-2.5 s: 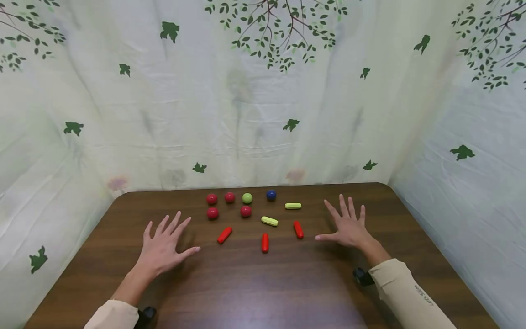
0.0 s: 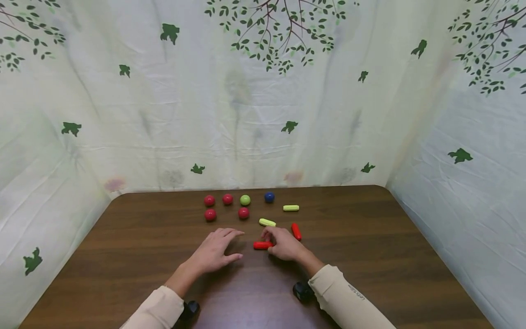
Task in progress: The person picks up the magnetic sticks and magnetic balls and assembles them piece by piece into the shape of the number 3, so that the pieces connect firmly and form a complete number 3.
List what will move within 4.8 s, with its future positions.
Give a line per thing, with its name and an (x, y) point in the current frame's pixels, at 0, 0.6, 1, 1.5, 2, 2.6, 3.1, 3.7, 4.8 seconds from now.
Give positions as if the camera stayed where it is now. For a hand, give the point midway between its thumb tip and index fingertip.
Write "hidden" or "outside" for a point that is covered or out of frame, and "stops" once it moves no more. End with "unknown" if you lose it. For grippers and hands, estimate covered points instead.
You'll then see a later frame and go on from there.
red magnetic stick: (262, 246) (262, 251) (260, 256) (257, 269) (252, 278) (252, 284) stops
left hand: (235, 244) (240, 248) (247, 259) (245, 271) (240, 281) (240, 287) stops
right hand: (259, 244) (257, 251) (255, 257) (252, 269) (249, 279) (250, 285) (249, 285) (249, 284) (271, 206)

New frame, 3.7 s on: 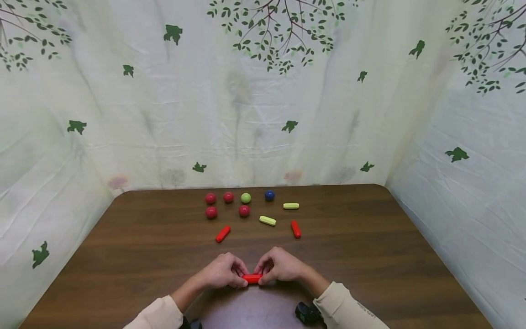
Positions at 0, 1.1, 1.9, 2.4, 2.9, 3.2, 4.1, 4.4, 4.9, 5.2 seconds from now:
blue magnetic ball: (270, 196) (270, 196) (269, 194) (268, 195) (268, 192) (271, 193) (287, 224) (285, 241) (281, 258) (279, 268)
right hand: (250, 280) (272, 204) (260, 192) (259, 196) (259, 194) (261, 194) (278, 224) (276, 240) (272, 257) (270, 267)

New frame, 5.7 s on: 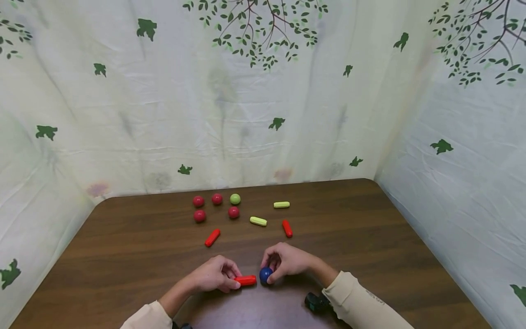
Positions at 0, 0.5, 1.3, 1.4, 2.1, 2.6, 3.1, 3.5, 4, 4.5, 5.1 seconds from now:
left hand: (234, 283) (234, 284) (233, 283) (234, 283) (234, 282) (211, 252) (191, 217) (190, 215) (194, 217) (194, 215) (191, 212)

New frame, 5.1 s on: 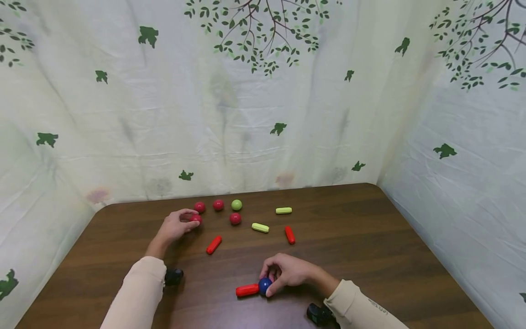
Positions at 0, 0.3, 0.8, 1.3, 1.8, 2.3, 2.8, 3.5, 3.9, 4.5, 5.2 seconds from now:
red magnetic ball: (196, 220) (193, 220) (195, 226) (201, 247) (210, 266) (218, 282) (223, 291) (229, 294) (229, 294) (229, 292) hidden
left hand: (192, 219) (189, 216) (190, 222) (198, 246) (207, 267) (213, 282) (217, 291) (224, 294) (224, 294) (230, 292) (243, 289)

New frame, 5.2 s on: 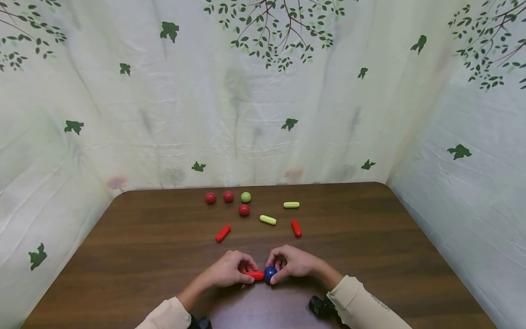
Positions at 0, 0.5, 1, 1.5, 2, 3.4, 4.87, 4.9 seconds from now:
red magnetic stick: (297, 228) (297, 228) (297, 228) (297, 228) (296, 228) (299, 228) (271, 253) (271, 253)
right hand: (261, 274) (262, 274) (269, 255) (287, 224) (284, 224) (289, 224) (261, 248) (261, 248)

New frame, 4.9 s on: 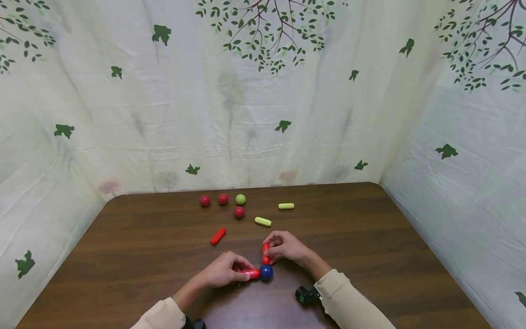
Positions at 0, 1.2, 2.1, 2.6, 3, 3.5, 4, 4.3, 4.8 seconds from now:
red magnetic ball: (239, 212) (239, 212) (239, 212) (239, 212) (239, 212) (239, 212) (239, 213) (242, 207) (261, 220)
right hand: (257, 249) (254, 249) (258, 243) (259, 232) (251, 213) (232, 211) (230, 216) (232, 211) (250, 222)

